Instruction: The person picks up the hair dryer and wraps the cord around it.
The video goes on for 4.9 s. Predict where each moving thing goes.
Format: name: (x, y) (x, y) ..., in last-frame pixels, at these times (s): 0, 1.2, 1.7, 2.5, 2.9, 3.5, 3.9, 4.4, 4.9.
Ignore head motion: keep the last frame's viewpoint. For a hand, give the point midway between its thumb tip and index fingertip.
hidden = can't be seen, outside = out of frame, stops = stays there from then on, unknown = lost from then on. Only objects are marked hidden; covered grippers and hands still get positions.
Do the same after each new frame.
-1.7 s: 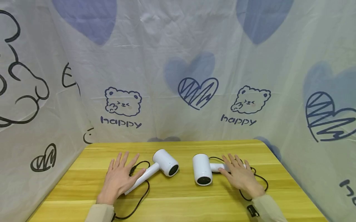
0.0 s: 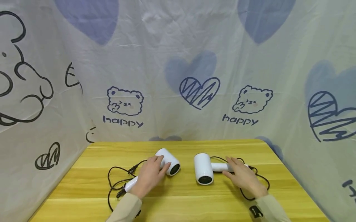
white hair dryer with black cord: (211, 167) (211, 167) (211, 167) (212, 169) (205, 166) (192, 155) (182, 151) stops
left hand: (166, 157) (197, 159) (199, 158) (202, 167) (195, 160) (182, 148) (173, 146) stops
right hand: (221, 161) (233, 165) (233, 167) (229, 168) (229, 161) (228, 147) (226, 147) (221, 143) (219, 140)

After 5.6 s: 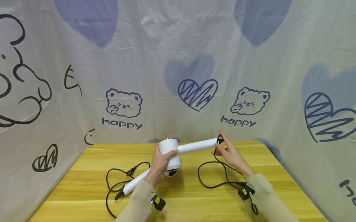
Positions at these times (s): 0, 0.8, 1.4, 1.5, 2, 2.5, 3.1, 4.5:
white hair dryer with black cord: (179, 150) (174, 145) (173, 148) (173, 148) (173, 148) (171, 148) (171, 146) (173, 144)
left hand: (171, 144) (166, 140) stops
right hand: (215, 135) (205, 140) (204, 149) (204, 149) (203, 154) (204, 152) (202, 137) (204, 132)

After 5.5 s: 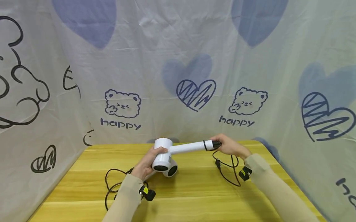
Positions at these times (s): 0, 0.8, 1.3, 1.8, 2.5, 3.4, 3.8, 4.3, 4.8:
white hair dryer with black cord: (171, 150) (172, 151) (172, 150) (169, 148) (166, 145) (172, 148) (172, 150) (173, 150) (171, 147)
left hand: (165, 145) (166, 144) (165, 144) (161, 143) (159, 141) (166, 143) (168, 144) (168, 143) (163, 141)
right hand: (206, 145) (200, 145) (200, 142) (199, 140) (202, 150) (205, 152) (212, 146) (207, 137) (201, 139)

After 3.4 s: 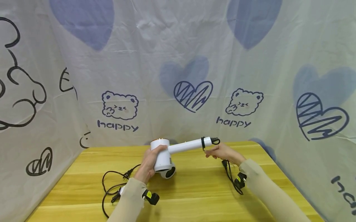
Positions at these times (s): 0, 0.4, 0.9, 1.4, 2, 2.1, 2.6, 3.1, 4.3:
white hair dryer with black cord: (170, 149) (170, 151) (171, 151) (168, 148) (160, 144) (160, 143) (162, 144) (163, 144) (168, 145)
left hand: (164, 144) (166, 145) (166, 144) (161, 142) (152, 139) (153, 139) (155, 140) (157, 141) (162, 141)
right hand: (203, 152) (210, 147) (204, 138) (198, 140) (201, 143) (202, 144) (210, 153) (207, 159) (209, 154)

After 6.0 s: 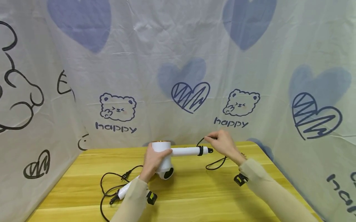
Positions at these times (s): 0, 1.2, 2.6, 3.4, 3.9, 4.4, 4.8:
white hair dryer with black cord: (172, 152) (159, 145) (172, 157) (168, 151) (166, 147) (159, 147) (162, 147)
left hand: (164, 145) (153, 141) (167, 151) (161, 145) (157, 143) (152, 143) (156, 144)
right hand: (202, 137) (198, 154) (205, 140) (199, 143) (195, 148) (196, 159) (201, 164)

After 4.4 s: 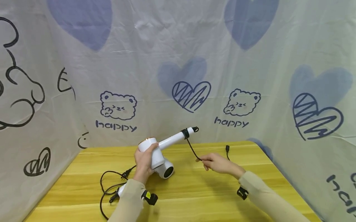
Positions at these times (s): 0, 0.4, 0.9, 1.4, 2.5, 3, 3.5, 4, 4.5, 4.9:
white hair dryer with black cord: (160, 146) (162, 146) (166, 148) (170, 153) (171, 157) (170, 153) (168, 149) (163, 147) (157, 143) (158, 144)
left hand: (153, 142) (156, 143) (161, 144) (165, 148) (166, 150) (162, 146) (159, 144) (154, 142) (151, 140) (152, 140)
right hand: (196, 158) (201, 163) (207, 159) (210, 149) (200, 137) (197, 141) (194, 145) (195, 147) (200, 155) (204, 157)

